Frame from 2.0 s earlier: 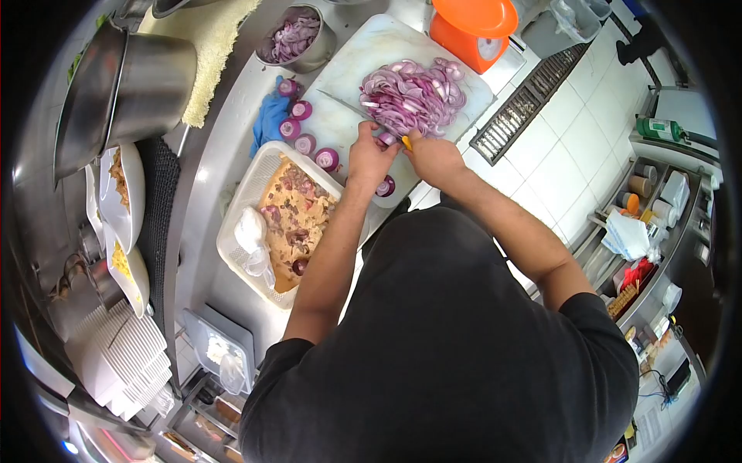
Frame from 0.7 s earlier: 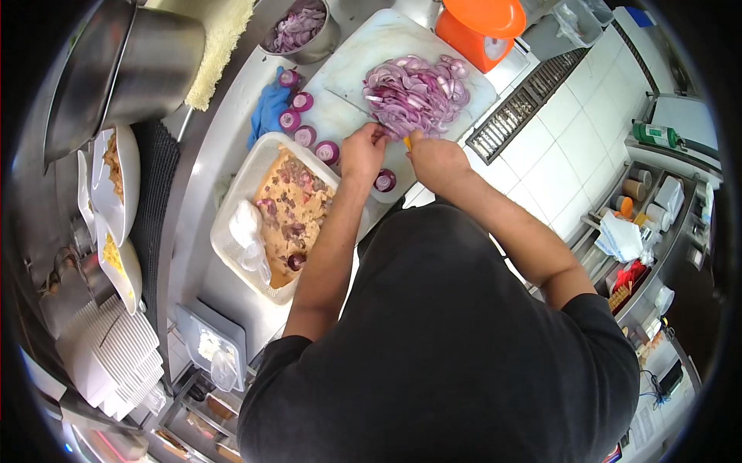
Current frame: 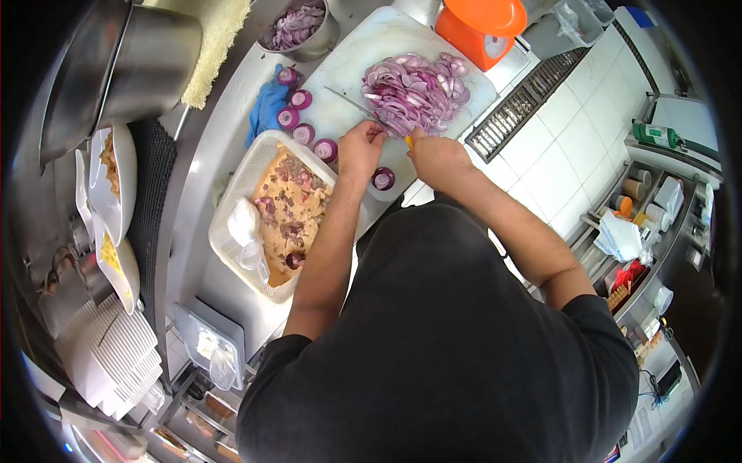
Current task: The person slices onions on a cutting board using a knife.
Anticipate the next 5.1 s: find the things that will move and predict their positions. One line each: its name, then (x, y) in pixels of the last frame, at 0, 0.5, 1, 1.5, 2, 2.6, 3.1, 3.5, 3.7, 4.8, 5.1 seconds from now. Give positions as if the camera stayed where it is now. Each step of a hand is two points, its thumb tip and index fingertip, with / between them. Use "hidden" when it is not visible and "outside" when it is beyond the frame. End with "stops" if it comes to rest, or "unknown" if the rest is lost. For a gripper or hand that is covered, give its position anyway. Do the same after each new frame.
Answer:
knife with yellow handle: (377, 119) (379, 122) (379, 114) (388, 124) (379, 107) (369, 120) (374, 116) (371, 119) (368, 114) stops
peeled red onion: (381, 178) (381, 178) (381, 178) (388, 164) (375, 124) (376, 122) (379, 129) stops
left hand: (384, 134)/(381, 131) (383, 136)/(379, 132) (385, 141)/(382, 128) (387, 176)/(383, 156) (381, 141)/(365, 120) (378, 135)/(364, 125) (383, 142)/(367, 121) (378, 139)/(367, 127) (378, 138)/(369, 126) (379, 138)/(368, 128) (379, 137)/(373, 124)

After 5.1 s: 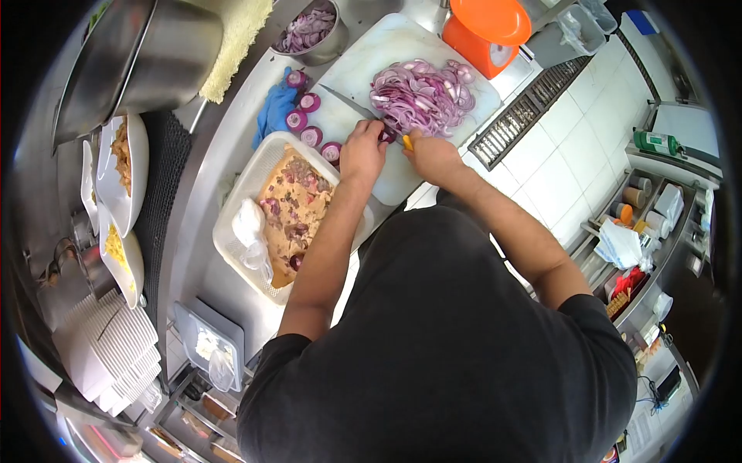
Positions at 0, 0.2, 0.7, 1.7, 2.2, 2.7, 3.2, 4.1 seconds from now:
knife with yellow handle: (371, 117) (380, 121) (378, 120) (372, 120) (375, 124) (368, 121) (371, 120) (402, 159)
left hand: (386, 142)/(380, 128) (384, 143)/(377, 127) (387, 142)/(374, 129) (384, 141)/(378, 136) (381, 138)/(378, 136) (381, 136)/(377, 134) (385, 140)/(380, 135) (405, 130)/(378, 103)
right hand: (407, 153)/(418, 143) (414, 153)/(427, 143) (413, 154)/(423, 145) (409, 156)/(417, 146) (411, 162)/(421, 154) (404, 157)/(414, 149) (404, 157)/(416, 148) (424, 180)/(432, 168)

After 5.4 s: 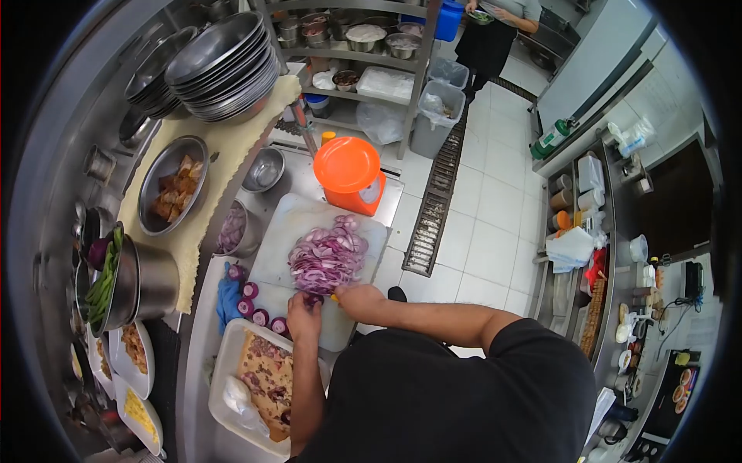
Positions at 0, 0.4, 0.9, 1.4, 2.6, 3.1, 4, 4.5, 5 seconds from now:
knife with yellow handle: (304, 292) (296, 290) (288, 288) (281, 300) hidden (294, 288) stops
left hand: (318, 304)/(307, 298) (315, 302)/(307, 295) (318, 296)/(310, 290) (321, 289)/(318, 288) (315, 299)/(311, 299) (320, 304)/(308, 301) (314, 308)/(304, 299) stops
right hand: (340, 304)/(344, 295) (337, 306)/(341, 295) (333, 303)/(336, 290) (286, 340)/(283, 328) (270, 366)/(264, 355) (331, 304)/(336, 291) (333, 308)/(338, 295) stops

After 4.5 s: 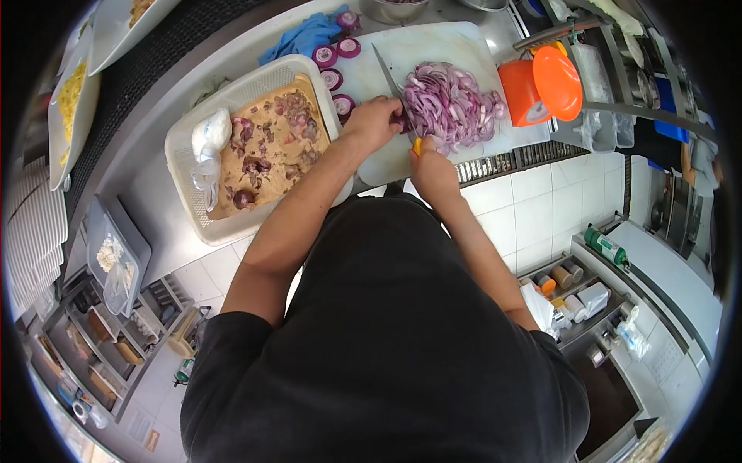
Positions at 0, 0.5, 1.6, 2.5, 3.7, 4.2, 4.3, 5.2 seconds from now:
knife with yellow handle: (399, 100) (400, 97) (400, 95) (406, 95) (413, 102) (407, 114) (404, 113) (399, 105)
peeled red onion: (342, 105) (342, 105) (342, 105) (342, 105) (397, 114) (398, 113) (398, 112) (397, 122)
left hand: (397, 129)/(395, 114) (396, 129)/(394, 115) (397, 128)/(393, 117) (397, 129)/(396, 114) (401, 127)/(392, 98) (399, 129)/(390, 104) stops
right hand: (411, 155)/(426, 149) (414, 150)/(429, 144) (411, 150)/(426, 146) (415, 147)/(430, 142) (431, 156)/(445, 151) (427, 170)/(440, 166) (424, 167)/(436, 164) (418, 156)/(432, 152)

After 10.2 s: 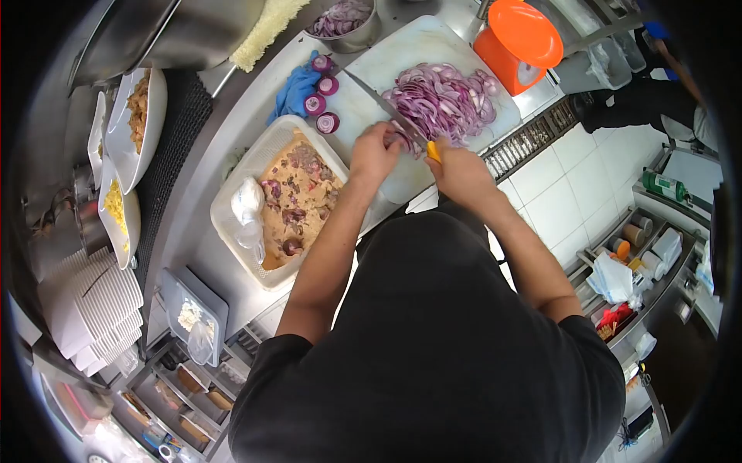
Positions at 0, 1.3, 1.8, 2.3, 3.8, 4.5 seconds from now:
knife with yellow handle: (394, 115) (406, 164) (410, 130) (396, 126) (384, 121) (396, 125)
peeled red onion: hidden (353, 110) (399, 141) (397, 139) (395, 140) (389, 138)
left hand: (401, 142)/(391, 131) (360, 117)/(350, 101) (389, 146)/(397, 129) (400, 149)/(391, 134) (398, 151)/(389, 134) (398, 144)/(380, 131)
right hand: (428, 160)/(442, 150) (440, 196)/(450, 188) (443, 165)/(455, 158) (433, 161)/(444, 154) (416, 163)/(428, 156) (430, 158)/(441, 147)

